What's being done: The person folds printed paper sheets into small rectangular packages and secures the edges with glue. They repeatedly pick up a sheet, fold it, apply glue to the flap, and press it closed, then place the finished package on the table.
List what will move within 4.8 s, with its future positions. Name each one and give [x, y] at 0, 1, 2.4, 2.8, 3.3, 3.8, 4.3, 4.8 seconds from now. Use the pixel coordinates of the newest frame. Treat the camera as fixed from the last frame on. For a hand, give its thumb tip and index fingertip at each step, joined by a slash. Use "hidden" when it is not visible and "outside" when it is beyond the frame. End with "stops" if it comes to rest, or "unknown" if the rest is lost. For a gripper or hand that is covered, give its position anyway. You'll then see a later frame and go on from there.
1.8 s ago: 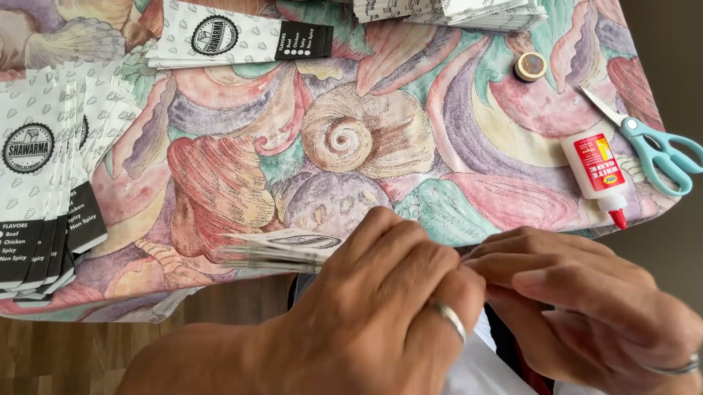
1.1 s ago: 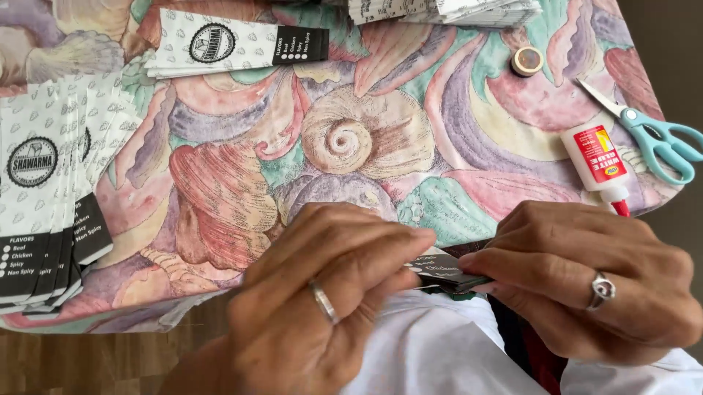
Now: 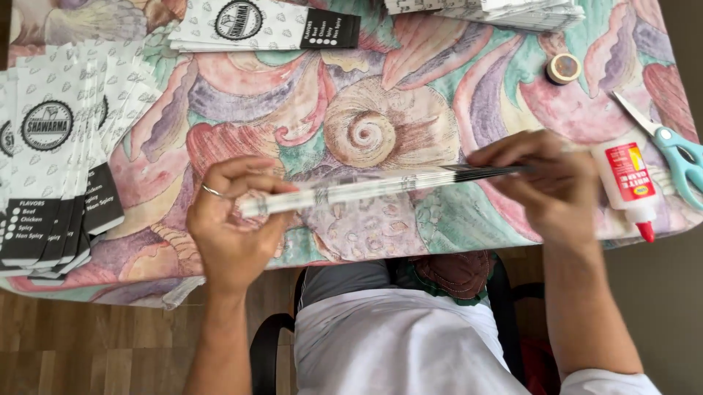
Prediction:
stack of folded shawarma bags: [379, 187] [277, 33] hidden hidden hidden hidden hidden hidden
shawarma paper bag: hidden hidden [449, 148] [466, 151] [459, 151] [457, 153] [523, 148] [549, 150]
shawarma paper bag: hidden hidden [359, 159] [357, 158] [357, 158] [357, 158] [358, 155] [474, 149]
left hand: [296, 198]/[278, 180] [64, 191]/[27, 167] [384, 220]/[381, 197] [448, 253]/[452, 239] [458, 243]/[455, 240] [437, 235]/[455, 233] [368, 232]/[391, 198] [480, 225]/[504, 195]
right hand: [490, 175]/[495, 166] [338, 7]/[343, 12] [443, 249]/[440, 226] [461, 252]/[468, 237] [474, 246]/[475, 241] [480, 238]/[478, 235] [523, 229]/[518, 214] [555, 226]/[548, 214]

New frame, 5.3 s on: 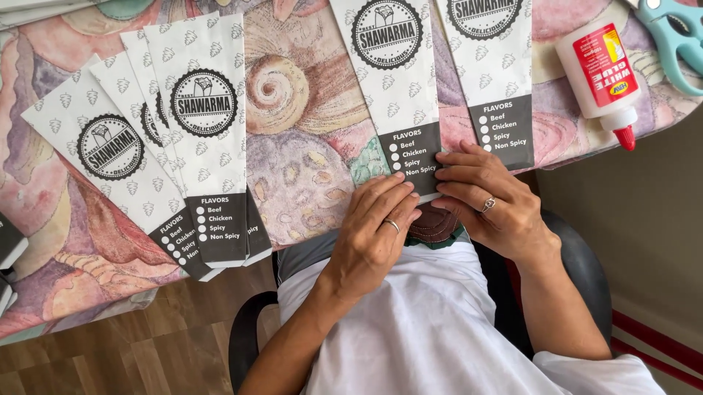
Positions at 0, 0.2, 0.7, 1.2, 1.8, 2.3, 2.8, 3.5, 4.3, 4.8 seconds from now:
shawarma paper bag: [494, 60] [494, 60] [494, 60] [494, 64] [520, 61] stops
shawarma paper bag: [395, 82] [396, 83] [397, 82] [405, 74] [455, 67] [451, 70] [445, 74] stops
shawarma paper bag: [209, 143] [209, 143] [209, 143] [209, 143] [209, 143] [209, 143] [209, 143] [342, 93] [340, 103] [367, 89]
left hand: [420, 206]/[417, 196] [419, 202]/[415, 196] [415, 184]/[416, 186] [422, 183]/[435, 158] [459, 174]/[475, 148] [449, 175]/[473, 146] [319, 210]/[330, 168] [360, 195]/[358, 179] [363, 203]/[361, 198] [384, 199]/[393, 168]
right hand: [433, 200]/[440, 191] [435, 197]/[438, 189] [427, 189]/[438, 182] [504, 167]/[504, 151] [524, 157]/[520, 145] [520, 158]/[516, 147] [519, 160]/[523, 146] [385, 219]/[380, 194] [384, 202]/[390, 202] [467, 173]/[461, 161]

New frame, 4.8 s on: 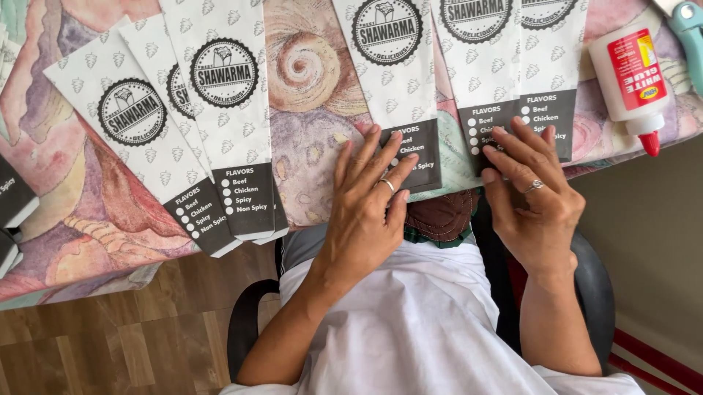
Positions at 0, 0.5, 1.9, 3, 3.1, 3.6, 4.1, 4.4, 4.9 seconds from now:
shawarma paper bag: [395, 77] [417, 75] stops
shawarma paper bag: [231, 117] [231, 117] [347, 91] stops
shawarma paper bag: [179, 104] [179, 104] [179, 104] [252, 110] [273, 105] [281, 103] stops
left hand: [403, 188]/[416, 157] [399, 185]/[405, 158] [373, 204]/[370, 198] [295, 198]/[305, 139] [307, 198]/[320, 134] [300, 201]/[304, 190] [317, 217]/[313, 210] [307, 204]/[309, 202] [223, 230]/[210, 181]
right hand: [490, 167]/[486, 154] [492, 167]/[489, 154] [389, 208]/[387, 199] [400, 196]/[372, 186] [397, 197]/[372, 186] [400, 197]/[372, 188] [328, 217]/[330, 210] [326, 204]/[334, 205] [349, 203]/[313, 203]

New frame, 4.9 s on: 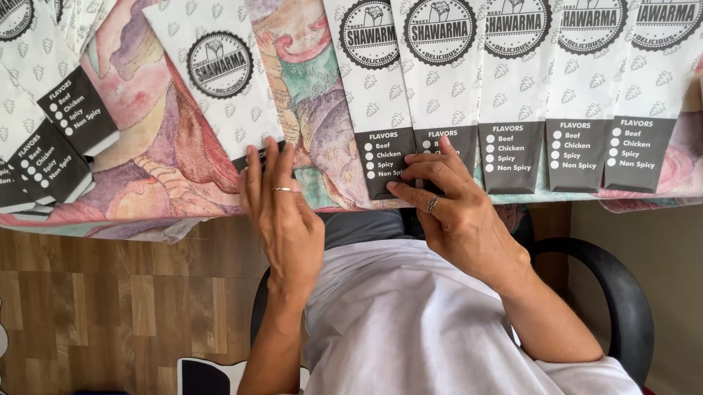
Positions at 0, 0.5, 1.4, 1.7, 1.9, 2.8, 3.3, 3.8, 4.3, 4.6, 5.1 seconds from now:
shawarma paper bag: [376, 86] [378, 90] [361, 88] stops
shawarma paper bag: [235, 106] [318, 87] [320, 92] [317, 91] [316, 92] [318, 91] [313, 93] [313, 93] [324, 96] stops
shawarma paper bag: [44, 49] [44, 49] [44, 49] [44, 49] [44, 49] [208, 90] [206, 90] [245, 100] [273, 95] [273, 94] [263, 97]
left hand: [284, 199]/[288, 148] [356, 170]/[361, 131] [328, 192]/[328, 194] [315, 186]/[326, 188] [306, 191]/[326, 186] [294, 184]/[262, 158] [156, 117]/[137, 77] [177, 108]/[152, 76] [297, 178]/[269, 132] [297, 176]/[269, 134] [280, 210]/[276, 203]
right hand: [422, 194]/[390, 187] [420, 196]/[392, 188] [348, 200]/[352, 199] [354, 194]/[351, 195] [356, 195]/[343, 194] [360, 199]/[336, 193] [269, 223]/[243, 174] [295, 210]/[269, 190] [337, 211]/[338, 191] [334, 212]/[335, 193] [290, 215]/[291, 207]

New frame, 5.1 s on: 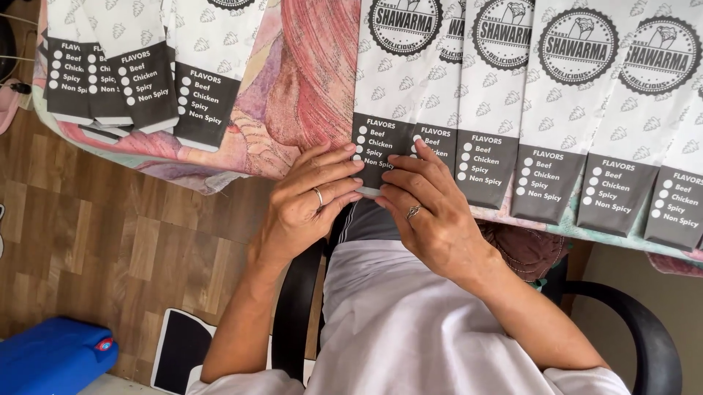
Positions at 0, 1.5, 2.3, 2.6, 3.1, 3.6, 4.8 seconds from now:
shawarma paper bag: [218, 38] [289, 61] [289, 75] [296, 52] [419, 74] [304, 73] [318, 75]
small bunch of shawarma bags: hidden [231, 69] [241, 74] [241, 66] [84, 53] [53, 85] [53, 85]
left hand: [363, 191]/[364, 183] [311, 152]/[325, 119] [280, 80]/[238, 59] [260, 60]/[212, 25] outside/[6, 49] outside [304, 180]/[306, 177]
right hand: [377, 198]/[382, 192] [393, 185]/[381, 183] [321, 177]/[310, 173] [396, 106]/[395, 97] [440, 103]/[427, 78] [290, 201]/[303, 172] [321, 187]/[325, 182]

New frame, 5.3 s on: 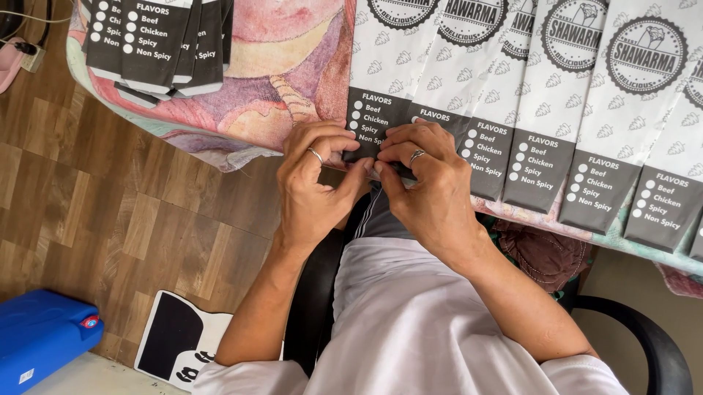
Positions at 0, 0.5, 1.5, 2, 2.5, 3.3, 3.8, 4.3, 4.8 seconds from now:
shawarma paper bag: hidden hidden outside outside outside [344, 52] [335, 36] [331, 32] [330, 31]
left hand: [367, 152]/[355, 149] [252, 77]/[238, 65] [165, 11]/[155, 3] [209, 19]/outside [196, 22]/outside [328, 121]/[342, 96] [339, 94]/[333, 66] [314, 129]/[316, 110] [305, 145]/[302, 139]
right hand: [381, 159]/[381, 160] [388, 158]/[382, 162] [358, 134]/[349, 137] outside unknown

